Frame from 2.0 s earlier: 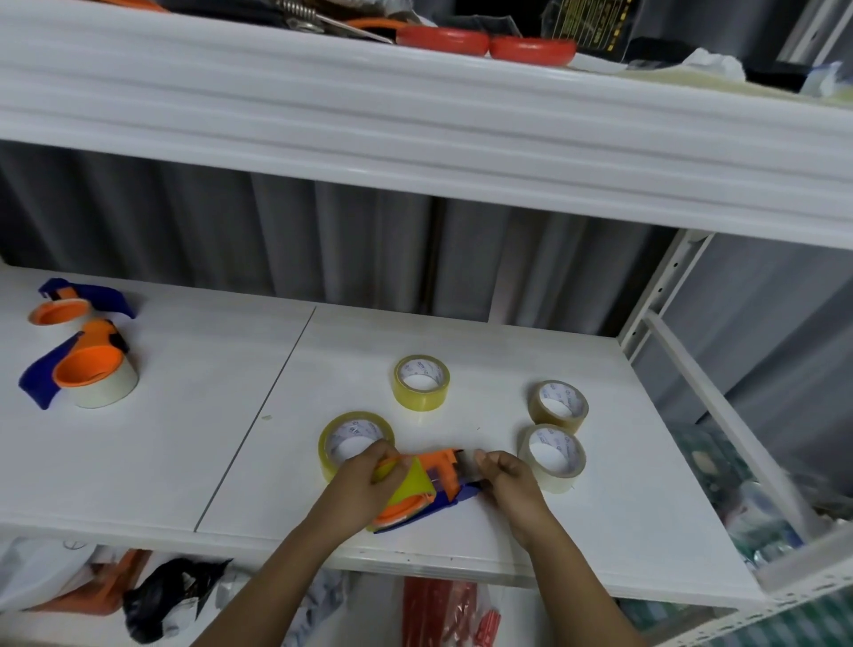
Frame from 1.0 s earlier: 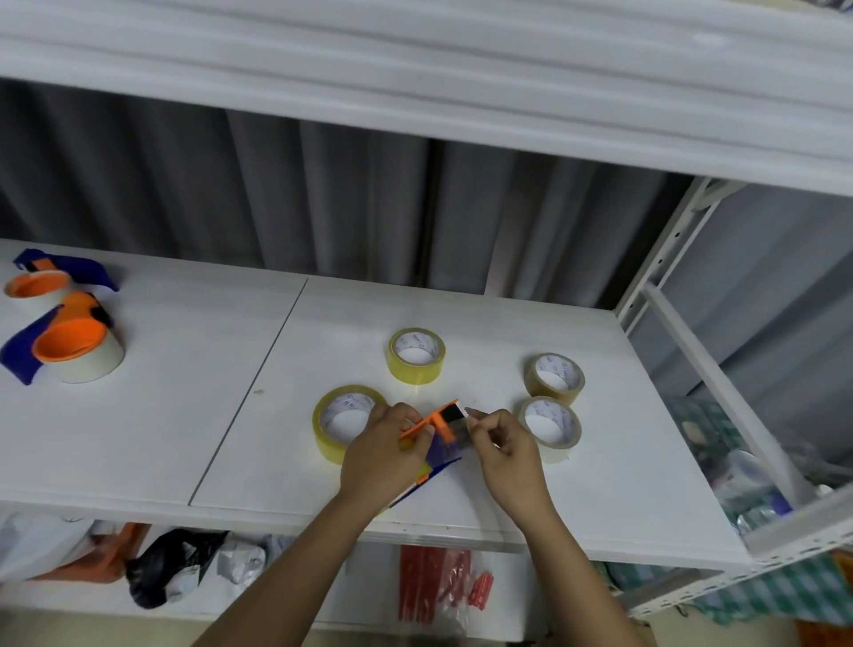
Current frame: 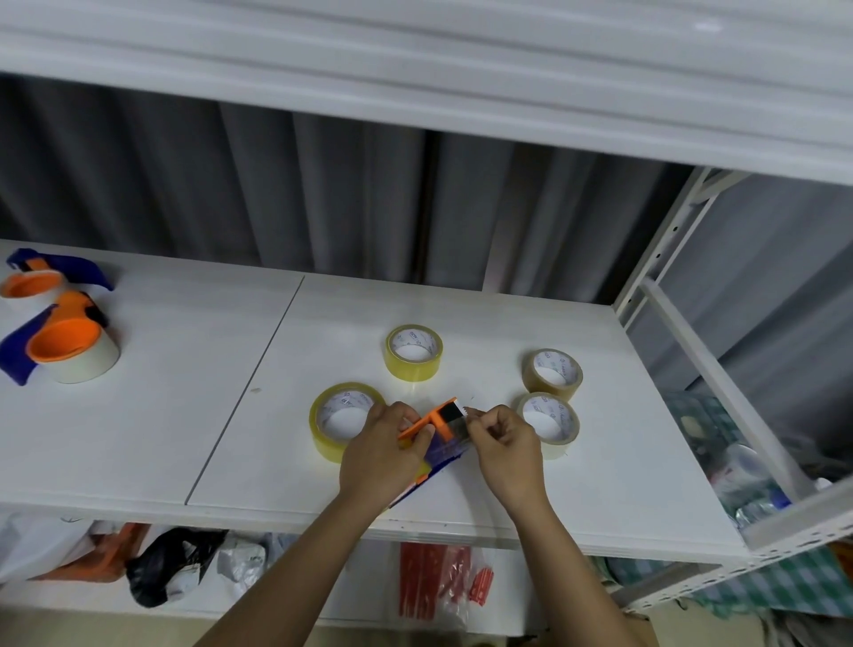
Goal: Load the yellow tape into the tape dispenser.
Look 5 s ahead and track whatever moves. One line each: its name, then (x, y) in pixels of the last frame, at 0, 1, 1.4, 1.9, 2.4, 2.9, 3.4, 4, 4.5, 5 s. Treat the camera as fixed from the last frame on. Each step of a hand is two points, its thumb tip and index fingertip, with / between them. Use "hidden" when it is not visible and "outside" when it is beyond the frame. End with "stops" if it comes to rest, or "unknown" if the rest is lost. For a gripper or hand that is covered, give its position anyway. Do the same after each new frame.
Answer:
orange and blue tape dispenser with yellow tape: (426, 450) (425, 451) (426, 452) (426, 452) (427, 453) (424, 452) (413, 463) (407, 455) (409, 448) (420, 451)
left hand: (426, 422)/(417, 423) (439, 448)/(428, 424) (439, 453)/(429, 423) (440, 450)/(425, 422) (420, 435)/(417, 419) (415, 430)/(416, 424) (392, 419)/(387, 449) (382, 416)/(369, 455) (434, 433)/(422, 395) (454, 462)/(425, 420)
right hand: (474, 421)/(476, 438) (461, 408)/(467, 435) (459, 408)/(468, 435) (455, 405)/(466, 429) (467, 415)/(462, 426) (463, 406)/(462, 424) (471, 410)/(470, 426) (483, 413)/(475, 421) (477, 393)/(473, 404) (460, 422)/(463, 412)

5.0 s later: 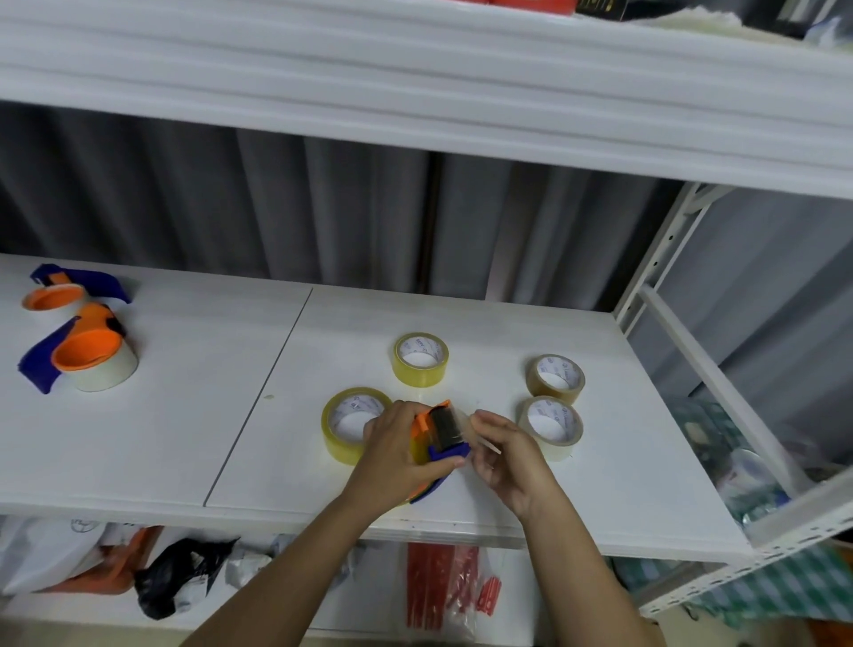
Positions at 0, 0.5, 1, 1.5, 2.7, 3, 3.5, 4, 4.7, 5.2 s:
left hand: (463, 460)/(434, 421) (467, 460)/(435, 421) (467, 460)/(435, 420) (468, 461)/(434, 421) (464, 457)/(431, 415) (462, 456)/(429, 414) (459, 458)/(425, 412) (460, 456)/(427, 412) (456, 456)/(421, 413) (453, 431)/(416, 405)
right hand: (468, 423)/(471, 414) (476, 406)/(473, 408) (480, 420)/(466, 424) (475, 416)/(460, 419) (471, 411)/(453, 415) (475, 409)/(458, 410) (468, 410)/(455, 406) (462, 418)/(445, 412) (457, 458)/(452, 452) (446, 473)/(440, 436)

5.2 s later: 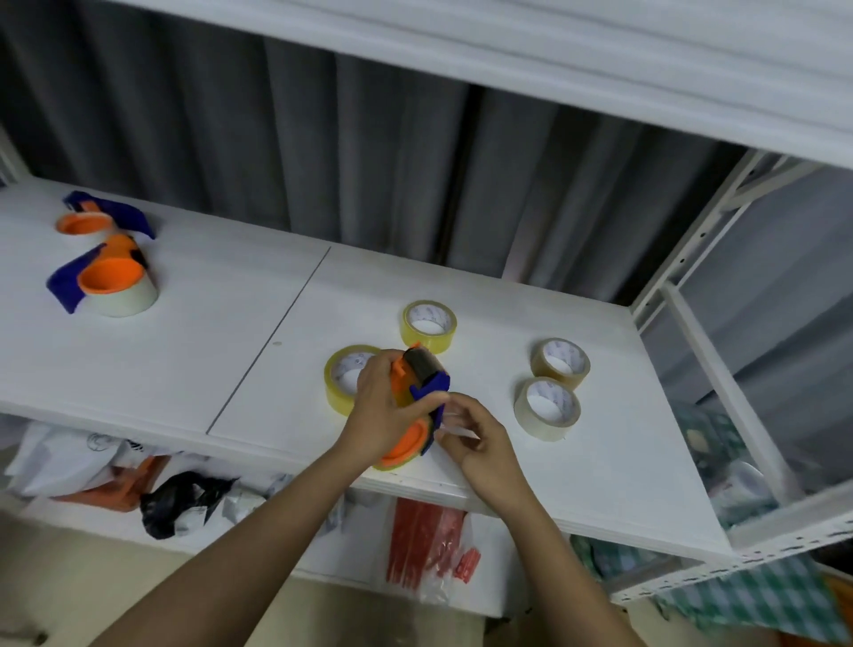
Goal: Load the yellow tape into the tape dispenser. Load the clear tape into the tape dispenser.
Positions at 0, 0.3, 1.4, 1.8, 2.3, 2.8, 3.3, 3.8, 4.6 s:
orange and blue tape dispenser with yellow tape: (414, 403) (415, 394) (240, 343) (26, 307) outside outside outside outside outside
orange and blue tape dispenser: (99, 217) (99, 217) (99, 217) (99, 217) (99, 217) (99, 217) (94, 217) (44, 130) (277, 282)
white nearly empty tape roll: (87, 237) (87, 237) (87, 237) (87, 237) (87, 237) (87, 237) (73, 239) (20, 158) (229, 276)
left hand: (449, 393)/(416, 364) (455, 363)/(407, 346) (158, 342)/(178, 361) outside outside outside outside outside (212, 277)/(205, 243)
right hand: (438, 433)/(436, 398) (391, 478)/(455, 363) (181, 356)/(208, 335) (53, 316)/(88, 309) (2, 265)/outside (33, 239)/(9, 242) (41, 235)/(67, 219) (20, 162)/(9, 144) (249, 295)/(271, 265)

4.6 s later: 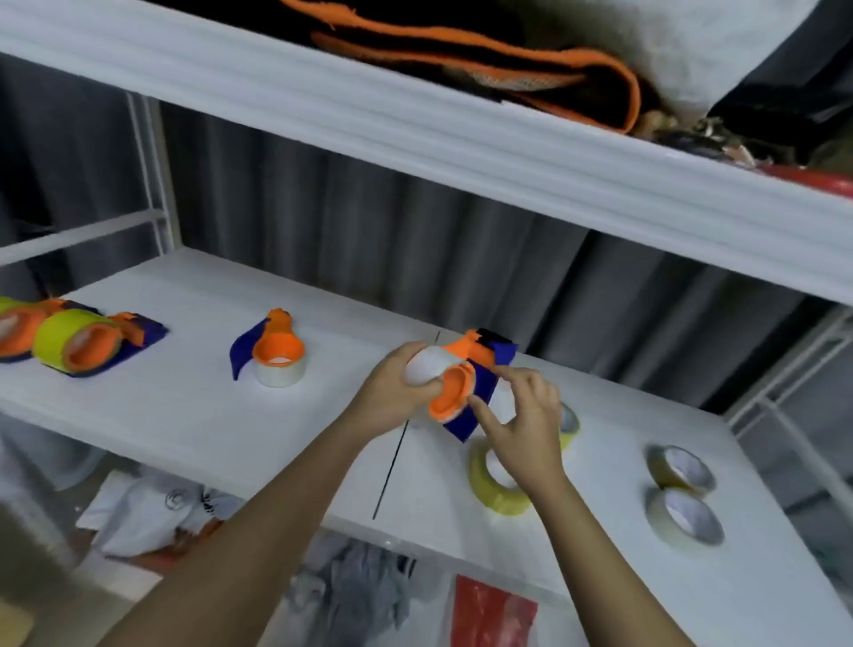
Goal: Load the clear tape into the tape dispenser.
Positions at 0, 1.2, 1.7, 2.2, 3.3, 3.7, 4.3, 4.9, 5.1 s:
orange and blue tape dispenser: (465, 380) (565, 470) (608, 511) (607, 520) (601, 504) (598, 497) (610, 518) (606, 504) (605, 508)
white nearly empty tape roll: (435, 374) (569, 432) (605, 475) (604, 486) (605, 478) (603, 470) (643, 501) (642, 488) (647, 496)
left hand: (448, 380)/(440, 349) (559, 406)/(563, 392) (606, 471)/(592, 432) (607, 482)/(592, 444) (603, 475)/(597, 441) (605, 470)/(588, 430) (677, 481)/(652, 439) (656, 458)/(640, 445) (655, 461)/(639, 452)
right hand: (470, 397)/(488, 371) (600, 451)/(598, 424) (644, 492)/(647, 467) (637, 503)/(632, 477) (642, 495)/(634, 465) (637, 488)/(635, 458) (663, 497)/(652, 467) (673, 471)/(661, 455) (674, 488)/(666, 462)

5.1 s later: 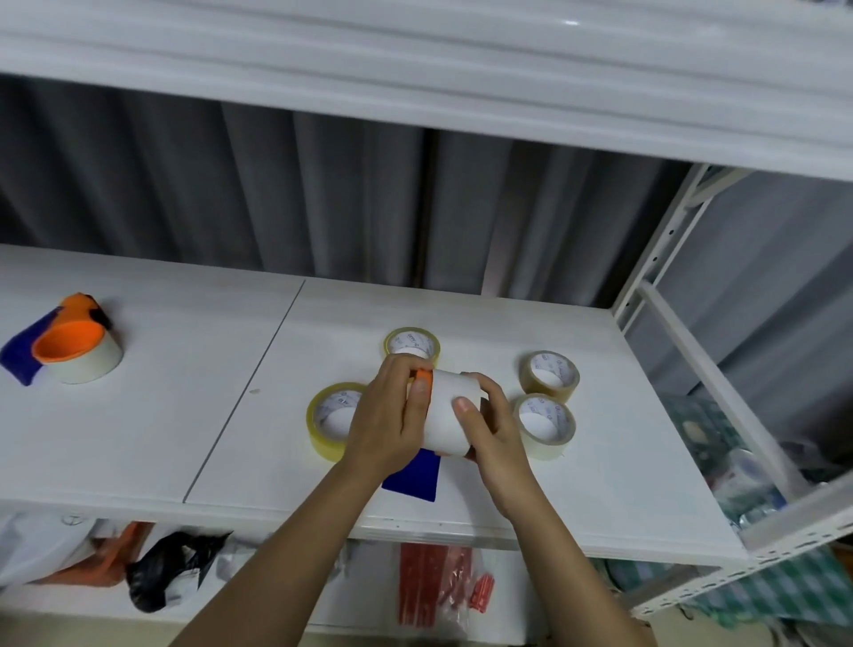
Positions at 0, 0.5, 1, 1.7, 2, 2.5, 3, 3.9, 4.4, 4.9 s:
orange and blue tape dispenser: (416, 434) (419, 418) (386, 395) (443, 392) (488, 381) (528, 405) (449, 448) (420, 451) (426, 449) (438, 450)
white nearly empty tape roll: (452, 412) (450, 404) (484, 390) (615, 413) (614, 424) stops
large yellow tape roll: (341, 419) (341, 419) (341, 419) (341, 419) (341, 419) (341, 419) (341, 419) (351, 382) (392, 373) (469, 376)
left hand: (424, 376)/(427, 369) (433, 381)/(430, 357) (355, 337)/(365, 334) (430, 343)/(437, 341) (467, 333)/(472, 329) (486, 353)/(498, 349) (407, 395)/(415, 384) (351, 387)/(356, 361) (356, 385)/(402, 386) (423, 413)/(407, 430)
right hand: (453, 400)/(458, 373) (457, 359)/(439, 367) (474, 378)/(496, 344) (591, 402)/(650, 388) (589, 418)/(641, 387) (547, 389)/(550, 354) (450, 407)/(460, 427) (412, 408)/(404, 371) (382, 424)/(390, 314) (435, 397)/(500, 340)

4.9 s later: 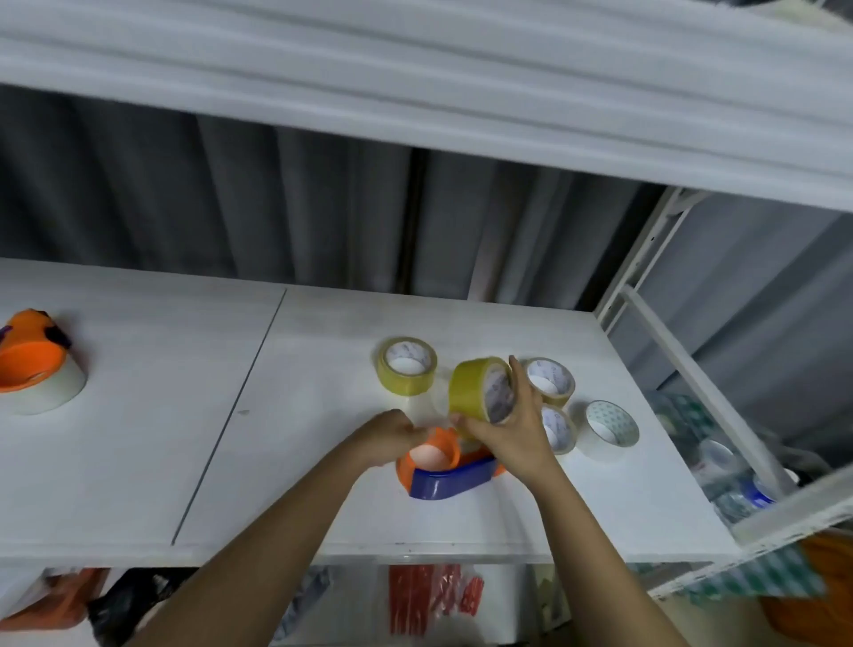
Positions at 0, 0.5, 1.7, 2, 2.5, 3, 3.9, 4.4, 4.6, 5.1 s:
orange and blue tape dispenser: (446, 467) (448, 459) (416, 451) (413, 450) (403, 455) (402, 457) (393, 464) (395, 447) (391, 444) (389, 459)
large yellow tape roll: (481, 392) (491, 400) (457, 446) (460, 441) (443, 438) (435, 436) (420, 435) (421, 424) (417, 419) (416, 436)
left hand: (431, 430)/(414, 448) (428, 416)/(403, 392) (414, 415)/(422, 396) (415, 417)/(421, 395) (407, 407)/(412, 399) (400, 402)/(407, 400) (383, 390)/(387, 402) (393, 390)/(398, 378) (365, 360)/(401, 356) (367, 371)/(405, 375)
right hand: (450, 417)/(508, 354) (462, 417)/(514, 360) (455, 423)/(441, 421) (465, 413)/(440, 420) (440, 412)/(425, 408) (426, 418)/(429, 396) (399, 440)/(425, 380) (421, 397)/(415, 374) (420, 394)/(417, 368) (419, 399)/(404, 387)

